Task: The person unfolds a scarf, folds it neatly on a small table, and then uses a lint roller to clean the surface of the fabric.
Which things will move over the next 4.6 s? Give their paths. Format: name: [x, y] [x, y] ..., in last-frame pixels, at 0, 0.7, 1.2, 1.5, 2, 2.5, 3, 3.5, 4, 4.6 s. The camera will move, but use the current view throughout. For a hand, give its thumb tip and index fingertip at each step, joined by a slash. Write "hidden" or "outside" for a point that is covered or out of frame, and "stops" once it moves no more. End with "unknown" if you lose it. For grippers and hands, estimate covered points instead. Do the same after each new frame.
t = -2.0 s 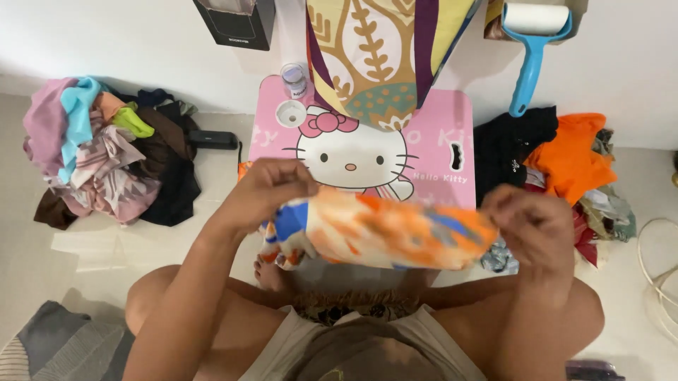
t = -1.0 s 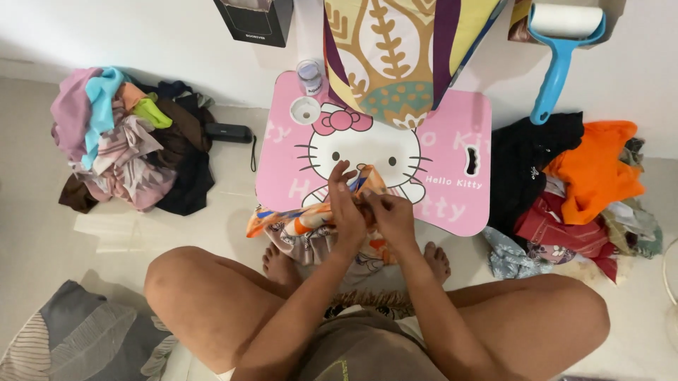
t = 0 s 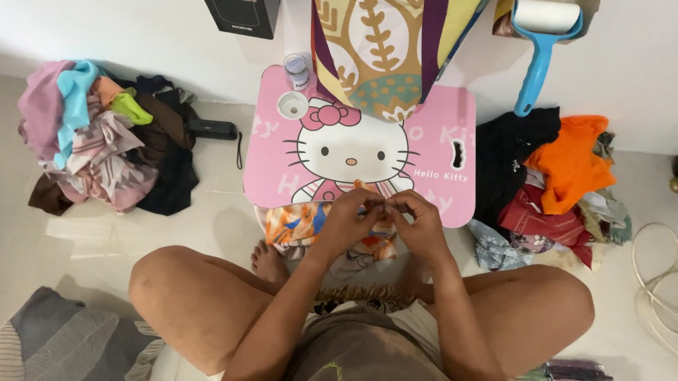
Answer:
right hand: [390, 210]/[385, 205] [392, 207]/[394, 196] [388, 205]/[392, 191] [389, 207]/[393, 192] [391, 206]/[391, 193] stops

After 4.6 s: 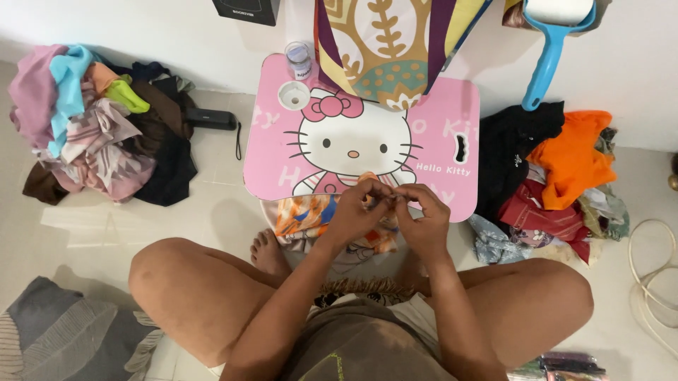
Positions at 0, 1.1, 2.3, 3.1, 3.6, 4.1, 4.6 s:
orange and blue patterned scarf: [316, 220] [450, 195] [362, 193] [368, 186] [359, 187] [347, 187] [356, 188]
left hand: [393, 204]/[393, 195] [313, 224]/[305, 216] [208, 137]/[211, 135] [228, 132]/[225, 127] [204, 130]/[203, 121] [148, 138]/[154, 132] [162, 129]/[164, 117]
right hand: [402, 194]/[396, 190] outside/[677, 94] [546, 168]/[551, 164] [557, 168]/[565, 163] [568, 168]/[572, 163] [566, 185]/[572, 178] [566, 184]/[569, 164]

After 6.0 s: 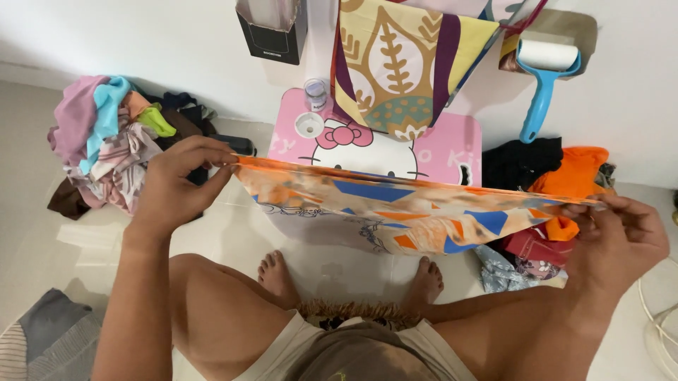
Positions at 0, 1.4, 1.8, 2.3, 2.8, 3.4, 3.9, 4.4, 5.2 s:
orange and blue patterned scarf: [387, 208] [393, 221] [388, 214] [387, 216] [387, 216] [388, 216] [388, 215] [378, 213] [375, 210]
left hand: [228, 171]/[231, 162] [232, 175]/[230, 162] [232, 168]/[233, 163] [234, 167]/[241, 160] [234, 170]/[243, 163] [239, 176]/[240, 169] [241, 175]/[238, 165] [232, 167]/[232, 162] [219, 161]/[217, 156]
right hand: [603, 204]/[612, 197] [603, 205]/[605, 198] [582, 198]/[588, 190] [580, 200]/[585, 193] [578, 198]/[584, 193] [576, 198]/[581, 195] [577, 201]/[582, 195] [565, 209]/[574, 199] [560, 209]/[564, 204]

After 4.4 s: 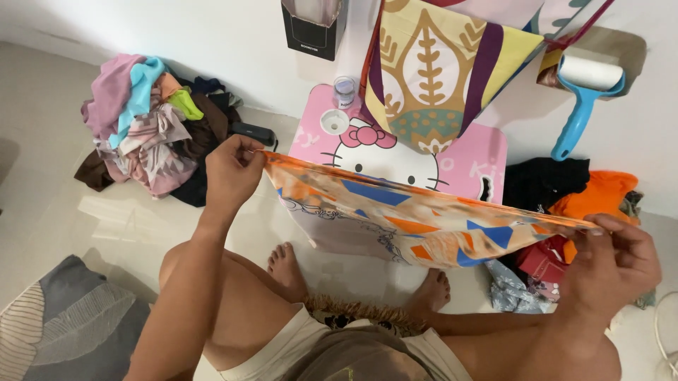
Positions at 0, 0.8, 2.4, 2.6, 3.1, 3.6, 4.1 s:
orange and blue patterned scarf: [403, 217] [401, 213] [431, 291] [438, 276] [386, 200] [388, 185] [383, 191]
left hand: [259, 157]/[260, 151] [248, 150]/[247, 145] [169, 247]/[167, 231] [225, 192]/[223, 174] [297, 115]/[299, 108] [304, 134]/[306, 116] [310, 147]/[310, 124]

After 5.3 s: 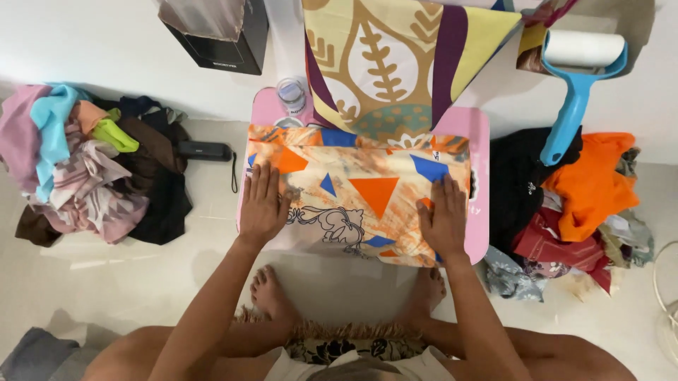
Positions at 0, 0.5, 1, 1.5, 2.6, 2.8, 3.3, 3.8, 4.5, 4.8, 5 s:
orange and blue patterned scarf: [358, 201] [356, 210] [353, 204] [352, 199] [355, 194] [359, 191] [353, 197] [353, 191] stops
left hand: [288, 195]/[275, 171] [293, 172]/[274, 146] [299, 196]/[285, 165] [299, 174]/[285, 144] [319, 185]/[301, 157] [375, 212]/[366, 180] [401, 216]/[397, 187] [386, 218]/[390, 187] stops
right hand: [422, 207]/[437, 184] [419, 184]/[436, 159] [406, 205]/[425, 177] [405, 186]/[423, 158] [462, 219]/[486, 209] [460, 240]/[475, 241] [439, 218]/[444, 215] [443, 242]/[449, 244] [421, 236]/[424, 239] [445, 239]/[445, 238] [470, 238]/[472, 243]

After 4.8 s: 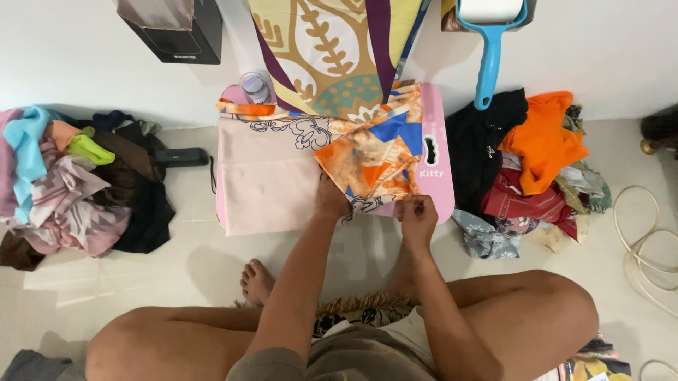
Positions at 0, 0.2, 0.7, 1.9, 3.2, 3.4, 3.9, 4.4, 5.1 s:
left hand: [350, 193]/[352, 164] [349, 193]/[351, 164] [347, 193]/[350, 164] [408, 213]/[403, 177] [434, 202]/[429, 200] [440, 213]/[433, 211] [416, 224]/[415, 198] [341, 212]/[343, 192] [282, 180]/[264, 161]
right hand: [408, 201]/[407, 200] [430, 197]/[432, 201] [445, 178]/[456, 172] [408, 192]/[412, 193] [416, 105]/[424, 95] [420, 105]/[425, 95] [396, 142]/[410, 124] [367, 149]/[378, 136] [369, 170]/[375, 156]

